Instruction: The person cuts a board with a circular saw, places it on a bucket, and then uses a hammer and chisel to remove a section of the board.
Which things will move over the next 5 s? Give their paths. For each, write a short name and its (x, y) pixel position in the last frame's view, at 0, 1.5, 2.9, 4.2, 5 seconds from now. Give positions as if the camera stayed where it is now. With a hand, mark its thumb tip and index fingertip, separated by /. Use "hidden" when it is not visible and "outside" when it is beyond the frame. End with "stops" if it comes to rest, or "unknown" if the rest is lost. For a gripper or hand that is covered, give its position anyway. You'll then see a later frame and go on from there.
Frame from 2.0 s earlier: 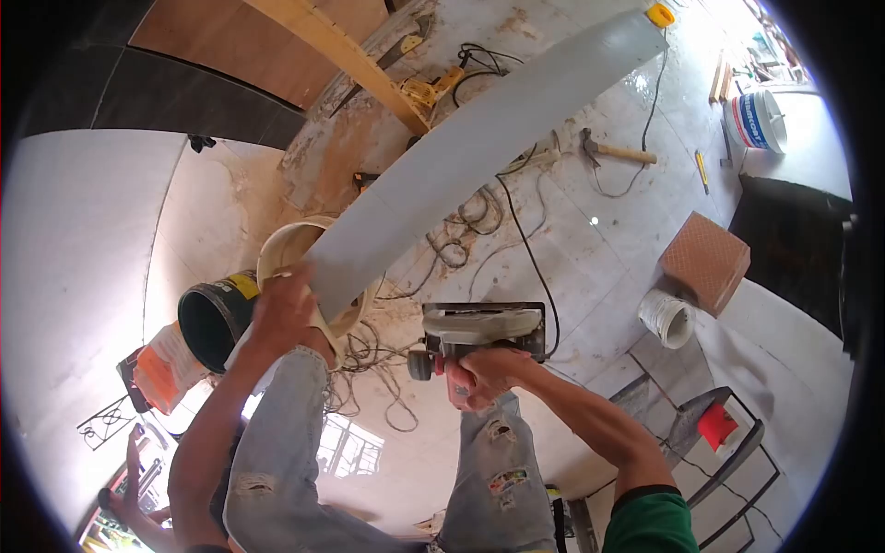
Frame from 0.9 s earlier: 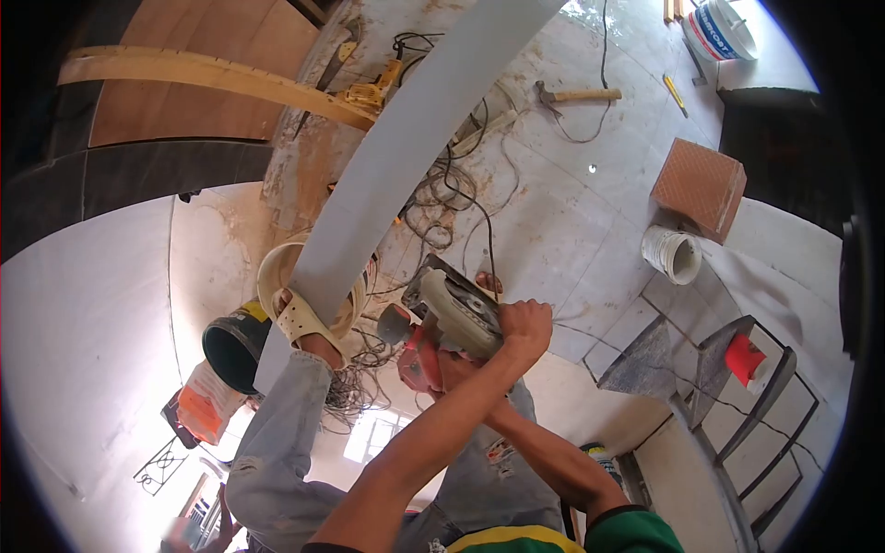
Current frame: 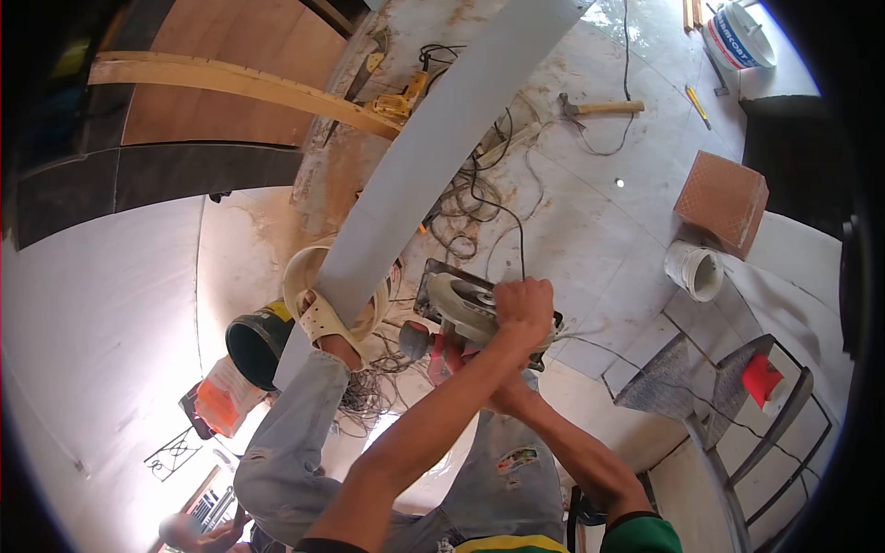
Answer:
red and gray circular saw: (467, 318) (455, 308) (431, 294) stops
left hand: (539, 295)/(534, 298) (468, 291)/(427, 291) (395, 248)/(360, 275) stops
right hand: (464, 387)/(462, 365) (446, 381)/(447, 346) (381, 342)/(398, 322) (389, 337)/(403, 320) (395, 334)/(400, 311)

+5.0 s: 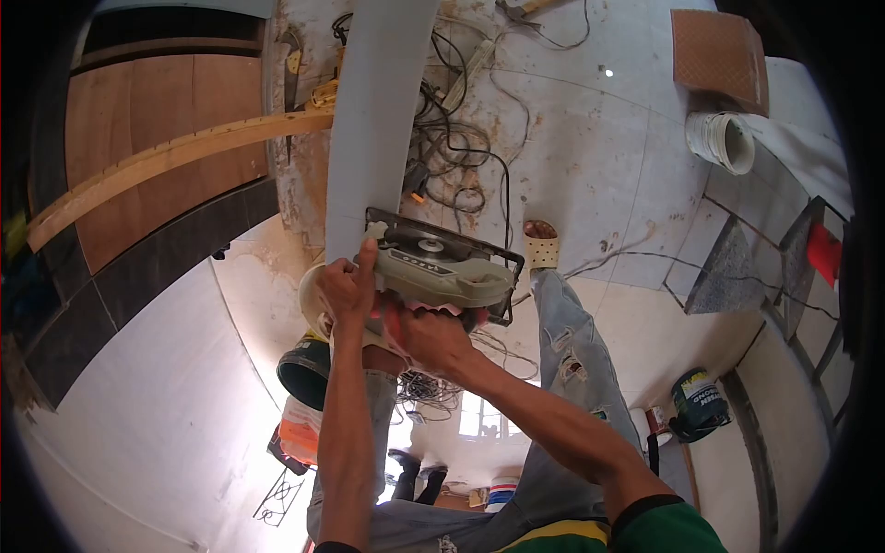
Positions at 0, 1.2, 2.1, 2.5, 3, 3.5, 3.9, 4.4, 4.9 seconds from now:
red and gray circular saw: (436, 276) (431, 277) (429, 277) (427, 276) (426, 275) (422, 274) (524, 320) (568, 278) (552, 279)
left hand: (374, 241)/(354, 283) (373, 243)/(353, 282) (372, 243)/(352, 281) (372, 244)/(352, 282) (370, 244)/(350, 281) (371, 244)/(352, 282) (539, 327)/(462, 324) (587, 301)/(503, 310) (395, 297)/(340, 282)
right hand: (409, 338)/(404, 312) (405, 335)/(399, 309) (397, 339)/(403, 319) (402, 343)/(406, 320) (400, 339)/(405, 317) (403, 343)/(408, 322) (523, 421)/(515, 383) (575, 388)/(569, 354) (565, 348)/(564, 314)

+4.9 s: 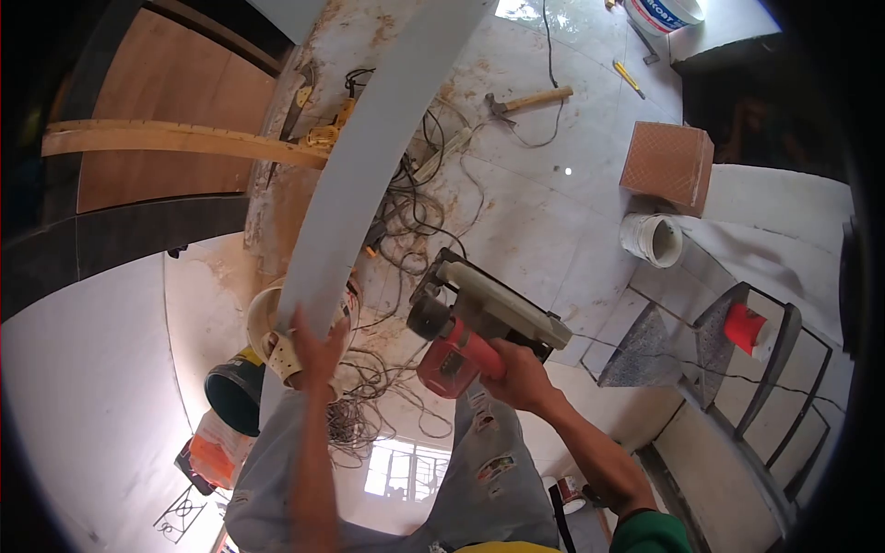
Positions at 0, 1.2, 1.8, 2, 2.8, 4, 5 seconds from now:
long gray laminated board: (353, 187) (328, 257) (317, 255) (316, 253) (290, 321) (300, 343) (305, 321)
red and gray circular saw: (477, 325) (552, 241) (554, 248) (554, 251) (553, 257) (551, 257) (533, 297)
left hand: (347, 323)/(302, 301) (314, 347)/(280, 315) (294, 349)/(281, 313) (293, 349)/(283, 313) (271, 415)/(262, 395) (308, 411)/(291, 403) (307, 401)/(289, 401)
right hand: (482, 379)/(484, 352) (549, 253)/(556, 247) (545, 262)/(551, 256) (547, 270)/(551, 262) (546, 269)/(549, 253) (542, 274)/(551, 269) (521, 315)/(525, 298)

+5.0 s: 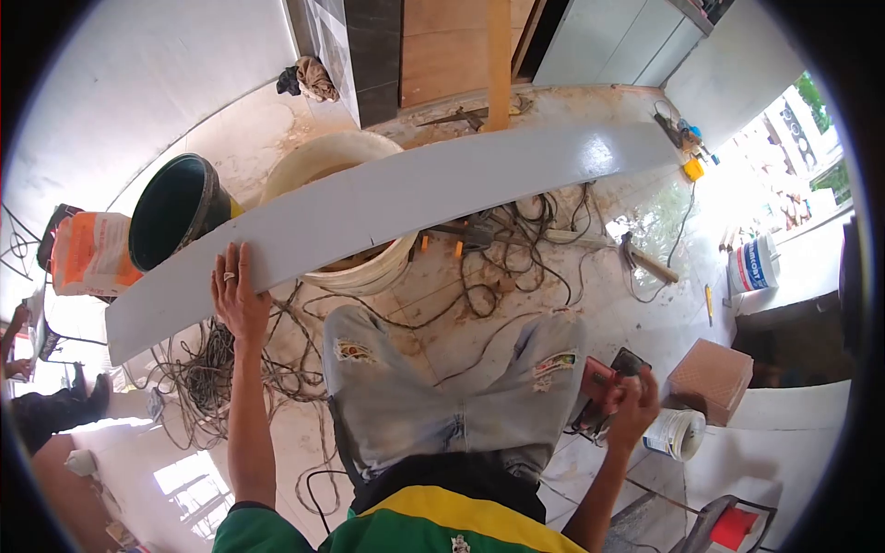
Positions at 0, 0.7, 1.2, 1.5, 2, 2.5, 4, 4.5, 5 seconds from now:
long gray laminated board: (380, 199) (363, 208) (386, 199) (381, 201) (358, 208) (356, 209) (284, 244) (292, 236) (305, 191)
cigarette: hidden hidden hidden (537, 523) (468, 490) outside (357, 414) (316, 499) hidden
left hand: (252, 282)/(245, 245) (253, 275)/(249, 244) (251, 276)/(245, 244) (252, 276)/(244, 245) (254, 279)/(242, 248) (251, 282)/(243, 246) (249, 276)/(235, 249) (248, 279)/(237, 249) (243, 239)/(221, 224)
right hand: (634, 381)/(639, 368) outside outside (530, 548)/(557, 544) (459, 491)/(482, 492) outside (360, 428)/(380, 418) (312, 506)/(337, 500) outside

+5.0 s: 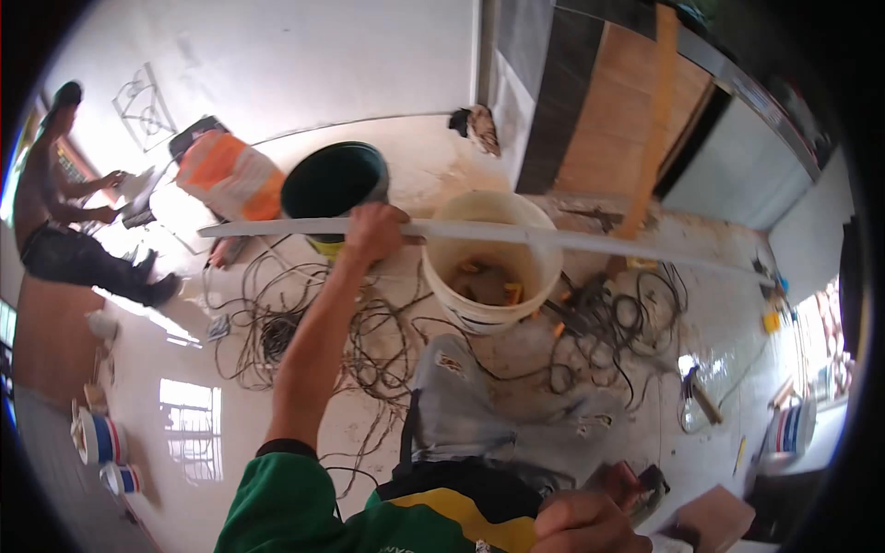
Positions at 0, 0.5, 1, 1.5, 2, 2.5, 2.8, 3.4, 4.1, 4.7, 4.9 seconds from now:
long gray laminated board: (484, 232) (515, 206) (496, 201) (476, 196) (537, 216) (532, 223) (498, 237) (483, 229) (471, 211) (478, 235) (431, 249)
cigarette: hidden hidden hidden hidden (552, 412) (567, 401) (582, 404) (588, 358) (592, 279) hidden hidden
left hand: (419, 243)/(403, 223) (424, 203)/(408, 180) (420, 197)/(405, 177) (421, 199)/(407, 172) (426, 214)/(403, 191) (431, 220)/(407, 202) (405, 243)/(397, 222) (409, 233)/(394, 222) (418, 218)/(396, 206) (395, 240)/(399, 228) (397, 267)/(398, 255)
right hand: outside (529, 476)/(558, 480) (540, 432)/(564, 423) (531, 394)/(542, 399) (543, 407)/(551, 409) (558, 400)/(564, 401) (570, 398)/(574, 401) (572, 367)/(577, 372) (575, 271)/(583, 275) (515, 278)/(532, 272) (459, 209)/(464, 200)

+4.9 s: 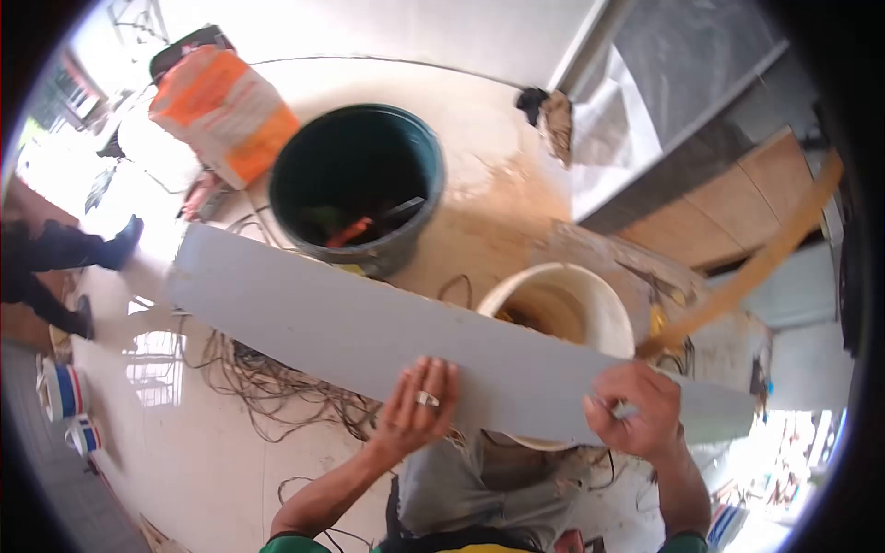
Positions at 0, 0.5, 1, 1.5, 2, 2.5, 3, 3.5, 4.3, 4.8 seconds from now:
long gray laminated board: (498, 376) (456, 371) (471, 373) (476, 376) (471, 376) (489, 374) (597, 396) (604, 371) (618, 384) (602, 486)
wooden-handled chisel: hidden hidden hidden hidden hidden (411, 271) hidden (770, 466) (754, 411) (726, 535)
orange caulking gun: (359, 228) (359, 228) (370, 237) (381, 238) (381, 238) (381, 238) hidden hidden hidden hidden
left hand: (441, 386)/(446, 369) (439, 401)/(446, 385) (451, 395)/(445, 392) (446, 398)/(449, 392) (450, 399)/(452, 389) (439, 386)/(445, 376) (442, 387)/(450, 365) (451, 362)/(471, 319) (548, 403)/(522, 359) (560, 524)/(534, 527)
right hand: (583, 403)/(597, 397) (409, 213)/(419, 191) (442, 277)/(443, 267) (444, 279)/(443, 261) (388, 284)/(390, 283) (408, 283)/(415, 270) unknown

